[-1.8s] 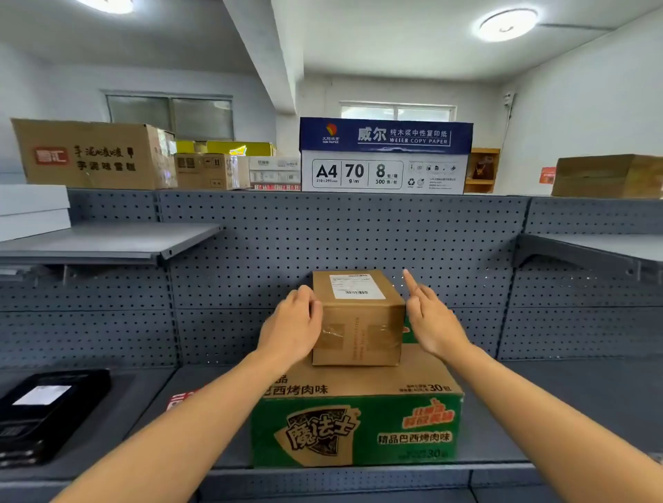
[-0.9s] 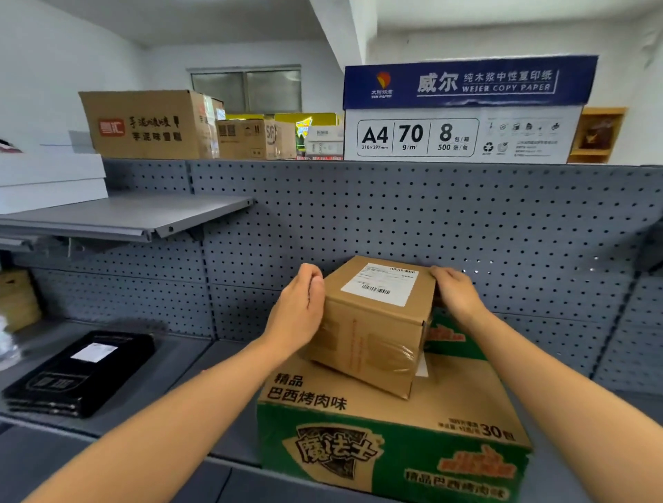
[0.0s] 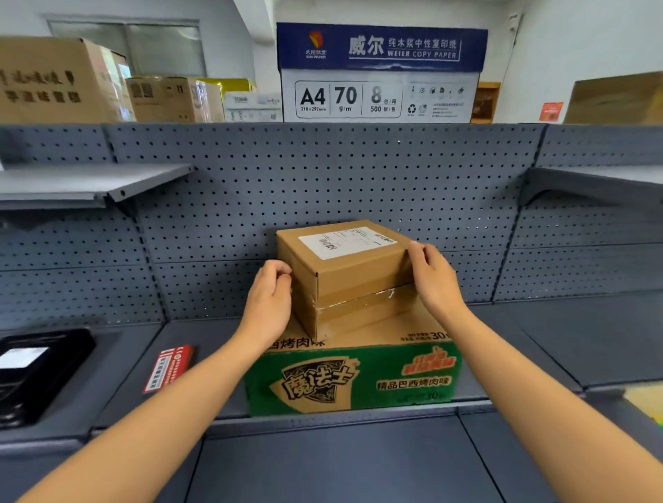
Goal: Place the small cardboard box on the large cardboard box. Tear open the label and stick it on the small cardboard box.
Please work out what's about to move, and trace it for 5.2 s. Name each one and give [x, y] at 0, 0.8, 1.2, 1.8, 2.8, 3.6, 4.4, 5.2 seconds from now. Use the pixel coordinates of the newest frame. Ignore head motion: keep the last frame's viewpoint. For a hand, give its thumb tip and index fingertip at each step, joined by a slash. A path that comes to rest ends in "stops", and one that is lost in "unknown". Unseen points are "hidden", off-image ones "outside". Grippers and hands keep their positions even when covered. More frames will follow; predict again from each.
red and white sticker label: [168, 368] [168, 368] [168, 368] [166, 365] [190, 261] [368, 247] [383, 286] [360, 251]
left hand: [283, 272]/[295, 275] [254, 278]/[263, 302] [193, 304]/[203, 326] [171, 382]/[163, 374] [182, 265]/[185, 259] [369, 268]/[369, 257] [373, 292]/[379, 287] [332, 246]/[344, 249]
right hand: [415, 241]/[408, 261] [407, 273]/[404, 299] [287, 300]/[288, 329] [188, 336]/[200, 349] [187, 267]/[189, 270] [385, 260]/[370, 259] [391, 282]/[378, 288] [428, 256]/[420, 264]

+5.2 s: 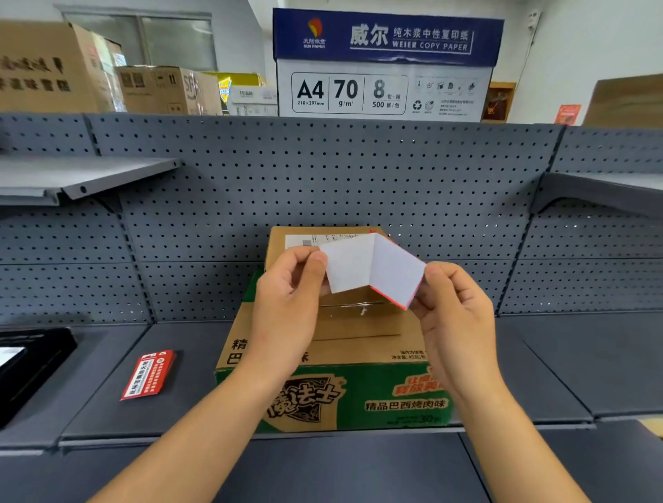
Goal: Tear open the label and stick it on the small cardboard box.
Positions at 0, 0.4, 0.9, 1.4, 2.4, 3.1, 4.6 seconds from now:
red and white sticker label: [347, 262] [356, 234] [457, 253] [492, 289] [390, 288] [354, 320] [345, 310]
white label backing paper: [397, 272] [440, 249] [553, 277] [511, 365] hidden [500, 382] [500, 382]
left hand: [316, 256]/[330, 259] [314, 236]/[329, 239] [428, 246]/[438, 249] [465, 282]/[477, 288] [354, 279]/[364, 286] [327, 320]/[321, 310] [324, 302]/[320, 312]
right hand: [424, 271]/[414, 280] [472, 255]/[462, 251] [576, 292]/[572, 289] [508, 361]/[515, 379] [430, 269]/[408, 283] [374, 314]/[381, 290] [361, 302]/[378, 300]

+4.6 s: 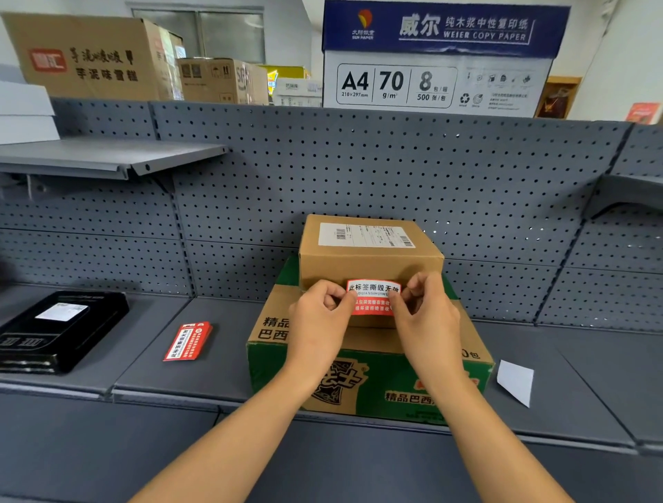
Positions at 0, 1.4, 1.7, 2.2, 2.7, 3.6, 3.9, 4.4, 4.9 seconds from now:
left hand: [353, 289]/[349, 298] [354, 282]/[336, 283] [368, 313]/[340, 238] [358, 305]/[338, 242] [363, 302]/[340, 242] [348, 269]/[340, 243] [355, 288]/[340, 242] [353, 300]/[340, 241] [343, 275]/[344, 241]
right hand: [389, 292]/[407, 292] [389, 282]/[421, 273] [373, 308]/[400, 243] [382, 303]/[400, 244] [388, 304]/[401, 244] [397, 274]/[402, 245] [401, 276]/[405, 245] [390, 298]/[403, 243] [406, 276]/[407, 248]

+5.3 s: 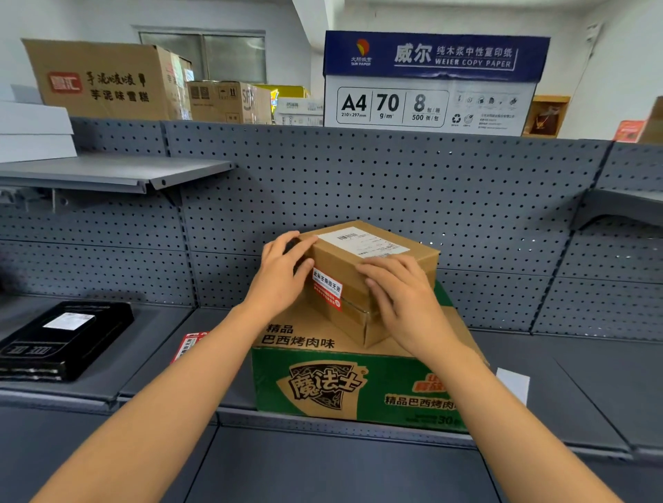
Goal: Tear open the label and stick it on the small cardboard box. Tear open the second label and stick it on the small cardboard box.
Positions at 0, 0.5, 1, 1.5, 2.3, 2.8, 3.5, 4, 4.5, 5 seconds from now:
small brown cardboard box: [368, 280] [374, 281] [359, 287] [366, 284] [355, 277] stops
red and white sticker label: [190, 344] [190, 344] [190, 344] [190, 344] [190, 344] [190, 344] [192, 349] [189, 300] [243, 226] [318, 244]
left hand: [310, 259]/[313, 237] [334, 254]/[339, 247] [315, 249]/[306, 232] [313, 260]/[313, 262] [250, 245]/[263, 247] [157, 307]/[165, 305] [188, 366]/[188, 359] [181, 300]/[183, 304] [239, 245]/[242, 238] [310, 249]/[314, 248]
right hand: [371, 282]/[360, 266] [452, 246]/[439, 237] [435, 252]/[413, 247] [435, 240]/[419, 236] [346, 238]/[342, 238] [192, 296]/[195, 300] [216, 353]/[212, 364] [189, 300]/[184, 306] [253, 240]/[241, 240] [323, 242]/[311, 250]

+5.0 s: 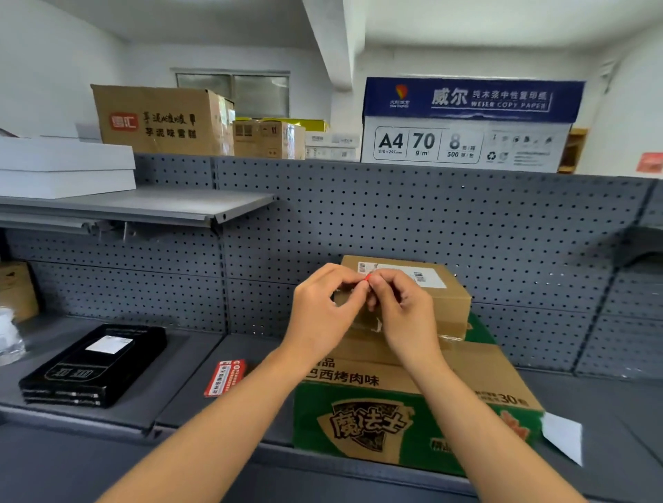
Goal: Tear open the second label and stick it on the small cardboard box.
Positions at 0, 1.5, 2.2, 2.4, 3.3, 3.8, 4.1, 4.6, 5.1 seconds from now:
red and white sticker label: [368, 278] [468, 258] [553, 327] [548, 316] [400, 328] [407, 350] [406, 342] [403, 338] [401, 334]
white label backing paper: hidden [586, 286] [577, 433] [572, 438] stops
left hand: [362, 283]/[365, 282] [455, 254]/[459, 250] [539, 324]/[544, 331] [528, 314]/[542, 328] [370, 326]/[379, 332] [385, 339]/[380, 330] [384, 332]/[383, 332] [388, 329]/[371, 312] [384, 326]/[368, 330]
right hand: [374, 276]/[363, 284] [604, 302]/[602, 300] [576, 410]/[584, 431] [570, 374]/[560, 392] [434, 318]/[422, 328] [427, 345]/[432, 340] [428, 336]/[430, 338] [421, 333]/[441, 333] [416, 326]/[436, 332]

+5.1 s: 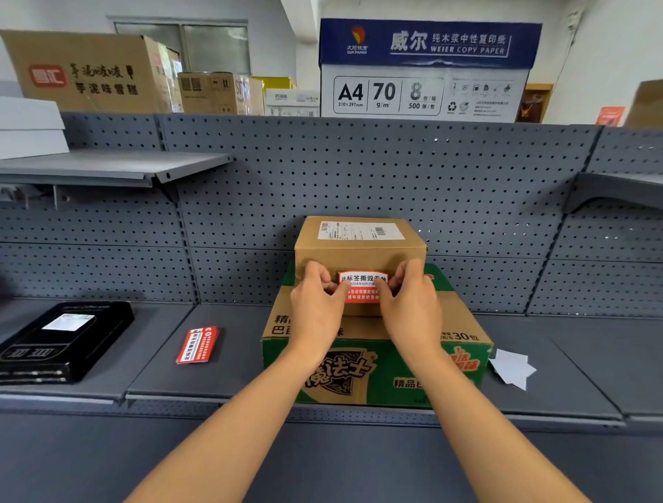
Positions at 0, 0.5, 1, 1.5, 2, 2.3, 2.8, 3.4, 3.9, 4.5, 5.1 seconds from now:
red and white sticker label: [363, 287] [361, 285] [364, 284] [365, 283] [365, 283] [365, 283] [366, 284] [365, 284] [365, 283] [366, 283] [326, 279]
left hand: [346, 281]/[330, 285] [347, 278]/[332, 281] [358, 278]/[334, 254] [361, 279]/[339, 239] [361, 297]/[336, 240] [358, 295]/[337, 240] [362, 274]/[339, 241] [344, 276]/[338, 238] [358, 294]/[339, 239] [355, 276]/[344, 240] [306, 252]/[309, 232]
right hand: [377, 279]/[395, 282] [375, 275]/[390, 282] [374, 275]/[394, 277] [381, 274]/[412, 254] [370, 294]/[396, 239] [378, 293]/[395, 239] [375, 275]/[397, 241] [389, 273]/[399, 239] [379, 294]/[394, 238] [387, 274]/[396, 239] [367, 265]/[371, 250]

